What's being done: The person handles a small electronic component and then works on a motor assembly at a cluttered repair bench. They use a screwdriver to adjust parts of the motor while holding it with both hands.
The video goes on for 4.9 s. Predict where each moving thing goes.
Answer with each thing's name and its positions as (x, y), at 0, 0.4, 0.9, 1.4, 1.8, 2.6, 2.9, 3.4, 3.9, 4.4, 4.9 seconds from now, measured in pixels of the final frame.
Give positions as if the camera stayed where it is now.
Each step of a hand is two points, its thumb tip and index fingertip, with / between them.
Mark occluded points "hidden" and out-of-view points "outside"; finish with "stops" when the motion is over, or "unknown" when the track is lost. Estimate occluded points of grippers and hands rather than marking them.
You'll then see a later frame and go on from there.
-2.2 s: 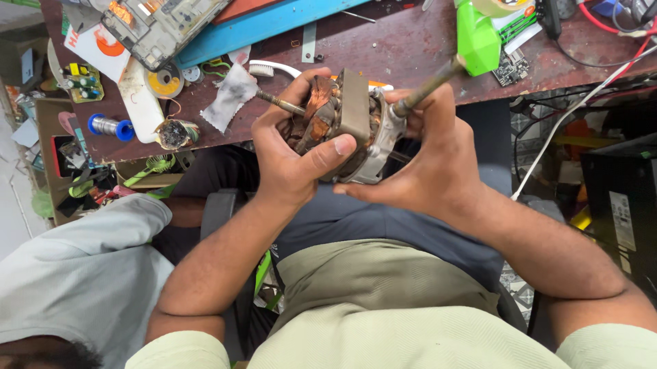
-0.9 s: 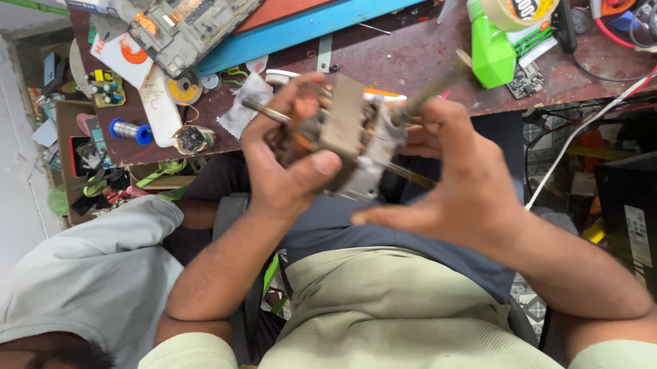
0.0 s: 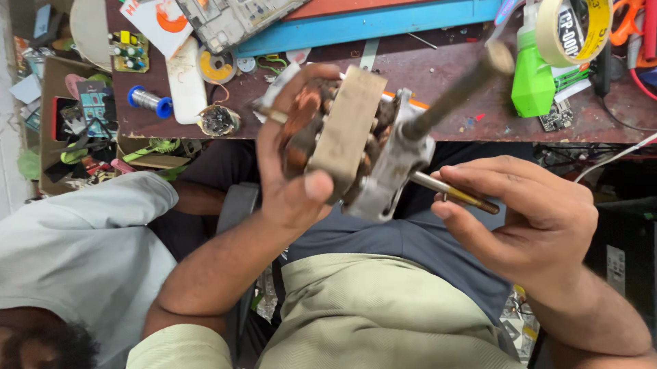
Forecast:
electric fan motor with copper windings: (349, 141) (325, 204) (310, 231) (356, 134) (355, 134) (401, 174) (427, 175) (438, 162) (458, 171) (491, 166) (496, 157)
left hand: (322, 180)/(332, 75) (302, 286)/(300, 118) (296, 314)/(276, 171) (318, 121)/(346, 82) (319, 124)/(356, 87) (426, 222)/(387, 132) (429, 243)/(410, 111) (430, 214)/(414, 115) (450, 239)/(424, 128) (446, 240)/(447, 148) (433, 239)/(451, 151)
right hand: (442, 201)/(456, 167) (433, 238)/(442, 204) (420, 239)/(430, 211) (438, 193)/(459, 178) (432, 200)/(453, 186) (407, 225)/(418, 127) (429, 209)/(433, 126) (431, 207)/(448, 112) (465, 130)/(435, 124) (515, 153)/(453, 139) (476, 144)/(447, 126)

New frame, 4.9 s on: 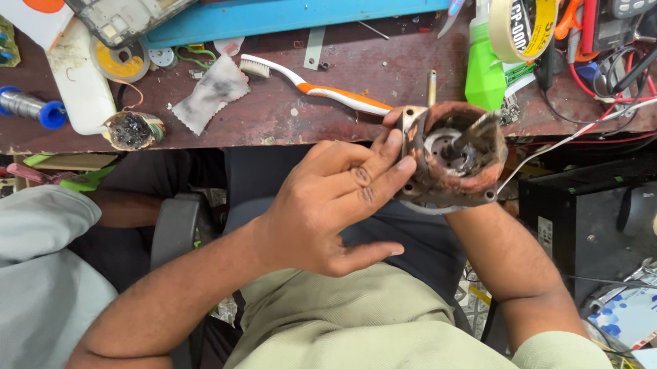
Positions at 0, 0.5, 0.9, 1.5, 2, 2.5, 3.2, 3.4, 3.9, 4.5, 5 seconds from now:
electric fan motor with copper windings: (450, 158) (455, 166) (454, 171) (467, 186) (469, 193) (468, 196) (457, 186) (449, 193) (443, 207) (442, 212) (441, 205)
left hand: (392, 250)/(407, 162) (392, 242)/(408, 173) (392, 247)/(411, 184) (395, 267)/(430, 216) (400, 270)/(433, 223) (399, 271)/(431, 225) (403, 257)/(420, 197) (406, 246)/(415, 198) (403, 249)/(407, 212) (392, 244)/(403, 212) (390, 240)/(401, 203)
right hand: (429, 141)/(398, 121) (468, 128)/(400, 117) (476, 135)/(401, 122) (474, 147)/(416, 149) (454, 127)/(418, 155) (480, 170)/(426, 157) (464, 173)/(443, 118) (461, 187)/(449, 130) (457, 207)/(462, 162) (453, 221)/(462, 159) (452, 208)/(463, 151)

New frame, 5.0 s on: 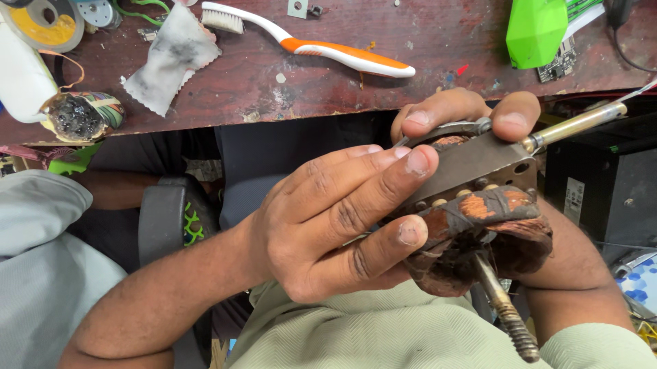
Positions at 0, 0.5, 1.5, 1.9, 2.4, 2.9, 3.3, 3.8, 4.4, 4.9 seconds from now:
electric fan motor with copper windings: (472, 200) (463, 163) (456, 177) (462, 180) (460, 184) (457, 186) (459, 187) (459, 186) (404, 170) (407, 161)
left hand: (403, 240)/(421, 210) (413, 222)/(413, 220) (410, 236)/(395, 238) (416, 239)/(400, 252) (402, 225)/(381, 245) (398, 227)/(372, 243) (393, 229)/(370, 244) (399, 228)/(372, 243) (429, 217)/(383, 155) (419, 237)/(328, 235)
right hand: (484, 198)/(507, 124) (466, 200)/(518, 75) (477, 166)/(497, 102) (502, 176)/(500, 105) (479, 184)/(486, 101) (461, 195)/(482, 103) (474, 192)/(484, 104) (476, 191)/(482, 102) (422, 212)/(432, 79) (385, 150)/(379, 132)

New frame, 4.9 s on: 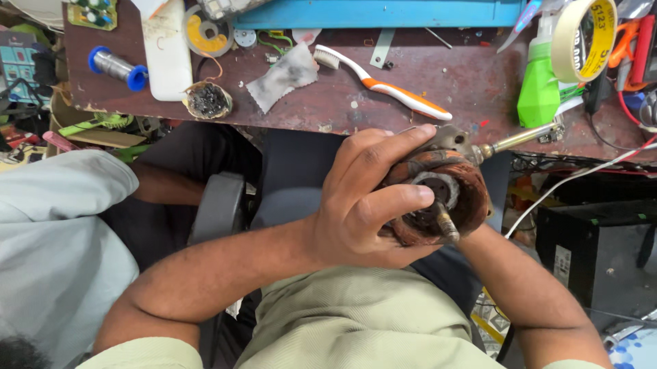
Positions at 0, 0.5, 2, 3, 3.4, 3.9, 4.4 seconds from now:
electric fan motor with copper windings: (436, 188) (453, 215) (452, 200) (432, 194) (433, 209) stops
left hand: (458, 227)/(419, 187) (465, 256)/(431, 229) (443, 235)/(426, 225) (439, 244)/(392, 211) (430, 251)/(386, 227) (424, 244)/(385, 238) (432, 240)/(401, 228)
right hand: (407, 188)/(403, 173) (427, 214)/(420, 196) (411, 183)/(407, 145) (445, 289)/(452, 249) (436, 300)/(447, 275) (451, 299)/(460, 289) (471, 296)/(490, 287)

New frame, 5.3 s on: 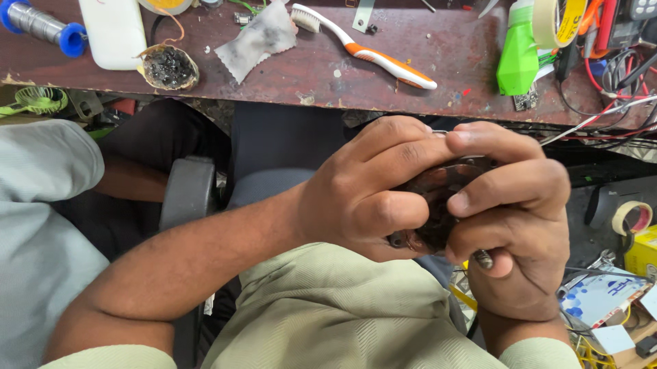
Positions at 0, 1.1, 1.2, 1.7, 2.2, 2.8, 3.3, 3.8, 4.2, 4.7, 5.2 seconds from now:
electric fan motor with copper windings: (443, 195) (445, 188) (441, 179) (397, 109) (367, 84) (400, 103) (413, 150) (408, 146) (407, 146) (407, 149) (413, 146)
left hand: (448, 238)/(417, 203) (448, 229)/(425, 197) (449, 215)/(427, 192) (413, 136)/(340, 72) (371, 92)/(304, 60) (421, 156)/(345, 82) (438, 192)/(388, 145) (432, 189)/(384, 137) (433, 185)/(383, 140) (425, 184)/(390, 145) (425, 179)/(407, 135)
right hand: (494, 279)/(452, 257) (435, 238)/(451, 221) (425, 224)/(456, 213) (647, 153)/(609, 127) (405, 142)/(418, 139) (551, 116)/(498, 78) (505, 98)/(471, 111) (488, 101)/(468, 118) (486, 98)/(477, 123) (475, 109)/(471, 124) (477, 108)/(470, 120)

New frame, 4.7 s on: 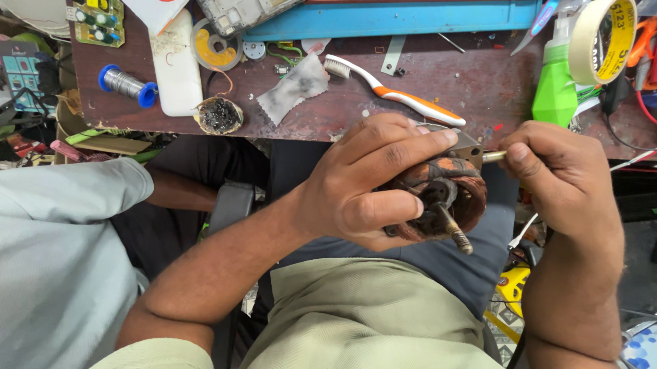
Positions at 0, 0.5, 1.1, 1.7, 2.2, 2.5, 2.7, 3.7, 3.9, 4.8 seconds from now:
electric fan motor with copper windings: (433, 189) (440, 187) (438, 188) (438, 192) (438, 192) (438, 193) (438, 192) (436, 191) (434, 187) (438, 169)
left hand: (447, 231)/(409, 198) (447, 224)/(424, 192) (449, 226)/(424, 191) (447, 226)/(424, 195) (449, 225)/(425, 194) (449, 225)/(424, 193) (449, 225)/(423, 193) (443, 226)/(421, 191) (443, 228)/(420, 183) (428, 218)/(421, 120)

